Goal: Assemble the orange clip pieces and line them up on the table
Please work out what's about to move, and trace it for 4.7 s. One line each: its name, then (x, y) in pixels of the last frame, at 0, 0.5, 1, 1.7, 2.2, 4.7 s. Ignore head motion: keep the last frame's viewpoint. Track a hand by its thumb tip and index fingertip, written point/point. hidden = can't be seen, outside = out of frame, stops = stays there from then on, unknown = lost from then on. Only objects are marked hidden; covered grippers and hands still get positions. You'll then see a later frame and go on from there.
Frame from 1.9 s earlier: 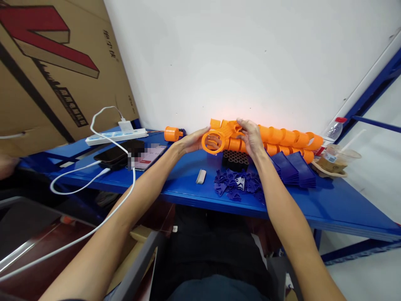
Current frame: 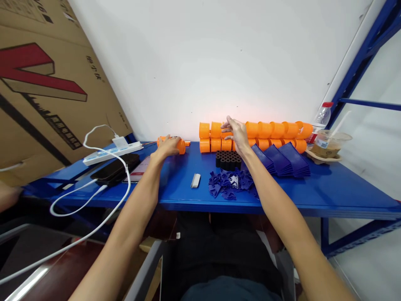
orange plastic ring clip: (204, 130) (204, 130) (204, 130) (204, 130) (202, 125) (177, 135)
left hand: (175, 153)/(181, 143) (176, 149)/(180, 140) (175, 148)/(178, 136) (199, 138)/(205, 119) (195, 133)/(199, 120) (175, 113)/(187, 121)
right hand: (225, 110)/(224, 126) (225, 111)/(224, 126) (223, 112)/(223, 126) (226, 109)/(227, 122) (226, 107)/(228, 124) (191, 169)/(193, 165)

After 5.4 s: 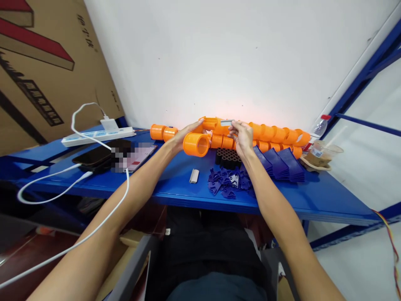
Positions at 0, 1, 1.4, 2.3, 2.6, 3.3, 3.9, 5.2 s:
orange plastic ring clip: (199, 140) (197, 140) (194, 141) (196, 145) (213, 135) (222, 129) (183, 120) (184, 138)
thin metal pin: (226, 121) (220, 119) (218, 119) (216, 124) hidden hidden (187, 107) hidden
left hand: (205, 116)/(209, 128) (204, 116)/(206, 132) (204, 119)/(206, 133) (205, 122)/(215, 137) (204, 117)/(213, 128) (203, 128)/(201, 130) (179, 121)/(177, 115) (177, 143)/(183, 132)
right hand: (230, 119)/(234, 125) (222, 119)/(225, 126) (220, 120)/(223, 124) (217, 123)/(216, 121) (232, 112)/(233, 118) (241, 108)/(239, 116) (241, 109)/(236, 118) (237, 108)/(234, 121)

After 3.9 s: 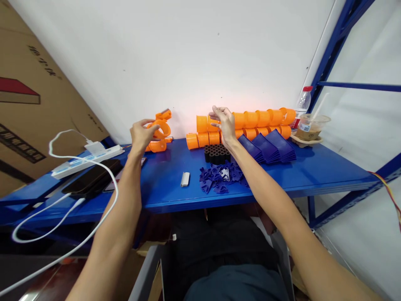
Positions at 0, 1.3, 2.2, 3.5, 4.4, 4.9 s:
orange plastic ring clip: (161, 125) (170, 143) (166, 142) (158, 144) stops
orange plastic ring clip: (202, 124) (202, 124) (202, 124) (185, 116) (183, 129) (167, 129)
left hand: (159, 127)/(157, 122) (165, 149)/(169, 137) (168, 146)/(169, 132) (184, 132)/(182, 112) (161, 111)/(176, 115) (140, 113)/(161, 118)
right hand: (211, 100)/(213, 111) (208, 101)/(211, 115) (210, 108)/(215, 114) (188, 119)/(196, 122) (183, 140)/(190, 128) (186, 158)/(190, 154)

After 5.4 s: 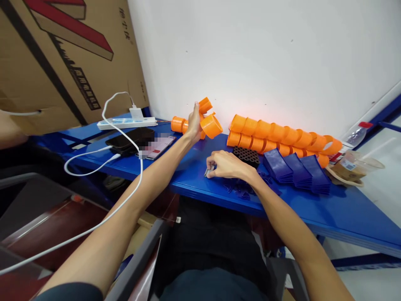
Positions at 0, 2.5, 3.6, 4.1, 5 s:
orange plastic ring clip: (209, 121) (216, 141) (207, 144) (208, 144) (249, 137)
thin metal pin: (206, 172) (242, 122) (233, 127) (232, 127) hidden
left hand: (195, 98)/(206, 108) (224, 114)/(227, 125) (220, 115)/(227, 130) (222, 117)/(229, 136) (237, 155)/(243, 132)
right hand: (207, 176)/(211, 172) (242, 120)/(246, 126) (231, 130)/(226, 130) (231, 127)/(226, 129) (271, 107)/(260, 120)

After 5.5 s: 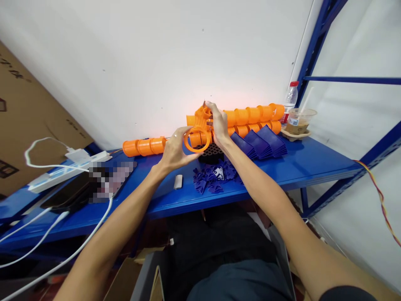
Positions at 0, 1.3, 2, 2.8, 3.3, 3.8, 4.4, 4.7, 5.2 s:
orange plastic ring clip: (199, 132) (174, 145) stops
orange plastic ring clip: (191, 121) (191, 121) (191, 121) (192, 123) (178, 120) (154, 135) (153, 134) (153, 134) (157, 137)
thin metal pin: hidden hidden hidden hidden hidden hidden (175, 181) (173, 180) (181, 149)
left hand: (203, 152)/(194, 129) (177, 150)/(177, 137) (173, 151)/(173, 136) (171, 150)/(173, 130) (163, 125)/(166, 123) unknown
right hand: (198, 97)/(198, 110) (205, 110)/(205, 116) (205, 111)/(204, 116) (197, 127)/(190, 111) (183, 128)/(173, 111) (165, 145)/(160, 136) (178, 183)/(179, 181) (178, 183)/(177, 180) (185, 120)/(187, 120)

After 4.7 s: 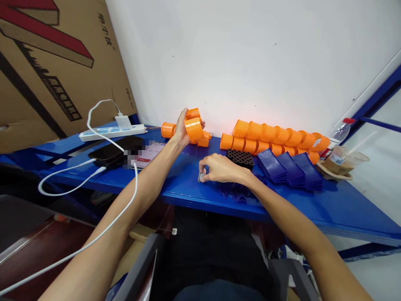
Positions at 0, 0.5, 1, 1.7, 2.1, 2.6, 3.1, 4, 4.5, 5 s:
orange plastic ring clip: (194, 126) (197, 130) (204, 139) (206, 141) (208, 141) (202, 141) (198, 147) (198, 150) (231, 126) (233, 134)
thin metal pin: (200, 176) (217, 149) (234, 123) (234, 124) (233, 123) (229, 122) (228, 138) (228, 137) (226, 125) (225, 115)
left hand: (187, 103)/(195, 113) (195, 108)/(202, 117) (210, 116)/(217, 126) (212, 118)/(221, 129) (214, 117)/(218, 134) (213, 116)/(221, 131) (213, 126)/(206, 150) (216, 126)/(214, 151) (215, 126)/(225, 118) (229, 150)/(231, 125)
right hand: (203, 180)/(204, 177) (234, 124)/(234, 125) (238, 126)/(242, 128) (236, 124)/(242, 128) (236, 125)/(241, 130) (229, 124)/(236, 131) (221, 154)/(212, 129) (221, 151)/(224, 141) (255, 106)/(247, 119) (254, 107)/(244, 119)

